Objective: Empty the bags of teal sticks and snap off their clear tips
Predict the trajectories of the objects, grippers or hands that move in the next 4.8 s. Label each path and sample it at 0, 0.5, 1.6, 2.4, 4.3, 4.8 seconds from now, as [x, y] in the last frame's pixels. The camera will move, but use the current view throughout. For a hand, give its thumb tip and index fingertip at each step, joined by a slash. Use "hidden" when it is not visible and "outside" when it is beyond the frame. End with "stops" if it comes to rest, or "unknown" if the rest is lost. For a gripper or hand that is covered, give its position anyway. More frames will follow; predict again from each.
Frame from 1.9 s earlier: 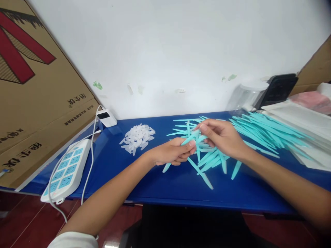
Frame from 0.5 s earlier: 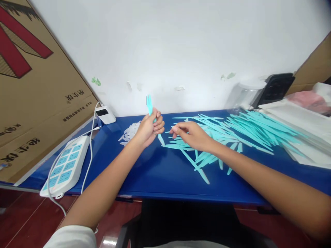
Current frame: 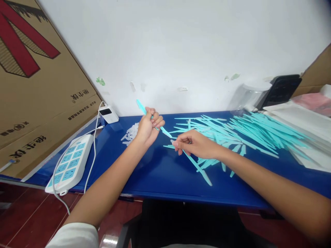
bunch of teal sticks: [153, 119] [132, 109] [153, 111] [174, 127] [255, 110] hidden
clear plastic tip: [173, 141] [157, 146] hidden hidden hidden hidden
left hand: [148, 99]/[153, 114] [126, 93]/[132, 106] [159, 108]/[163, 116] [184, 122]/[185, 135] [177, 116]/[182, 129] [194, 147]/[189, 147]
right hand: [172, 145]/[178, 153] [173, 137]/[166, 130] [180, 131]/[176, 129] [182, 124]/[180, 127] [245, 108]/[260, 110] unknown

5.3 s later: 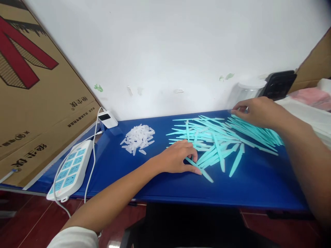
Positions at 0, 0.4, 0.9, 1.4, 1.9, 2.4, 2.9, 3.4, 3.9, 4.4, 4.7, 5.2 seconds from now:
bunch of teal sticks: hidden hidden [207, 151] [195, 139] [188, 126] [188, 127] [191, 125] [188, 126] [189, 125] [188, 123] [188, 123] [173, 112]
left hand: [205, 176]/[197, 164] [203, 151]/[198, 152] [206, 158]/[197, 152] [188, 145]/[183, 142] [182, 132]/[176, 132] [181, 131]/[177, 134] [183, 129]/[178, 138] [182, 131]/[178, 138] [183, 131]/[178, 137] [180, 129]/[175, 136] [179, 128]/[175, 133] [165, 118]/[163, 124]
right hand: [232, 112]/[234, 112] [225, 118]/[226, 119] [211, 141]/[231, 141] [202, 128]/[216, 136] [200, 121]/[198, 120] [199, 121]/[199, 123] [202, 114]/[201, 112] [198, 123]/[200, 126] [200, 122]/[200, 126] [204, 117]/[203, 119] [205, 117]/[206, 121] [212, 117]/[211, 119]

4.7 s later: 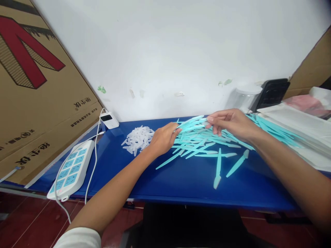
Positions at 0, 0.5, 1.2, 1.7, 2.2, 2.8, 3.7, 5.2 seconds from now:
bunch of teal sticks: [189, 125] [174, 114] [172, 116] [179, 123] [164, 107] [176, 125] [164, 108] [139, 110]
left hand: [180, 129]/[176, 134] [167, 120]/[164, 125] [165, 121]/[163, 125] [171, 126]/[169, 130] [158, 114]/[157, 118] [174, 128]/[171, 129] [163, 110]/[163, 121] [137, 109]/[142, 111]
right hand: [206, 119]/[207, 123] [212, 120]/[211, 122] [191, 115]/[189, 117] [193, 114]/[194, 117] [179, 130]/[175, 127] [187, 123]/[181, 121] [173, 136]/[168, 135] [187, 121]/[190, 124]

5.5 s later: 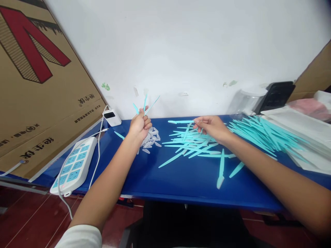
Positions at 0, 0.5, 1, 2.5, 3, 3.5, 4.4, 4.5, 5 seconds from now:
bunch of teal sticks: [144, 109] [144, 113] [159, 114] [190, 125] hidden hidden hidden hidden hidden
teal stick: [189, 130] [190, 127] [190, 114] hidden hidden hidden hidden hidden hidden
teal stick: hidden hidden hidden hidden [181, 126] [190, 137] [261, 110] hidden hidden
left hand: [143, 107]/[148, 108] [143, 111]/[143, 114] [159, 111]/[165, 117] [188, 128]/[189, 141] [183, 125]/[188, 135] [194, 129]/[194, 135] [118, 143]/[121, 136] [119, 144]/[121, 138] [124, 142]/[122, 139]
right hand: [191, 121]/[194, 124] [192, 120]/[194, 124] [193, 120]/[194, 124] [187, 123]/[189, 131] unknown

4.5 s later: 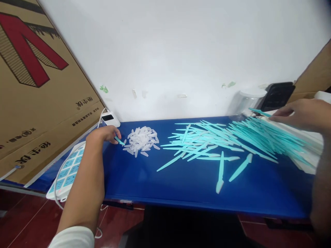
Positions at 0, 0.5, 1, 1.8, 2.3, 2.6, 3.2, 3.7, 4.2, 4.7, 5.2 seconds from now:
teal stick: [119, 141] [117, 143] [118, 133] [187, 146] hidden hidden hidden hidden hidden hidden hidden
left hand: [118, 146]/[120, 140] [123, 145]/[121, 141] [125, 131]/[120, 131] [189, 146]/[188, 148] [188, 164]/[177, 151] [186, 162]/[178, 152] [183, 156]/[180, 153] [185, 156]/[181, 151] [184, 153]/[182, 147] [184, 153]/[183, 149] [183, 153]/[182, 149]

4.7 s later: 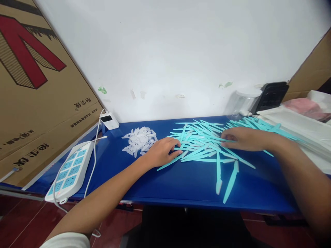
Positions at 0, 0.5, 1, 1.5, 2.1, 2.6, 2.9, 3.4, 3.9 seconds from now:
bunch of teal sticks: hidden hidden hidden hidden hidden [190, 144] [185, 148] [182, 159] [183, 155]
left hand: [182, 152]/[181, 148] [182, 152]/[180, 149] [181, 152]/[180, 150] [181, 152]/[180, 151] [181, 152]/[181, 148] [181, 139]/[181, 135] [184, 140]/[189, 158] [189, 145]/[185, 162] [197, 163]/[194, 158]
right hand: [221, 146]/[226, 145] [215, 149]/[227, 147] [221, 146]/[234, 147] unknown

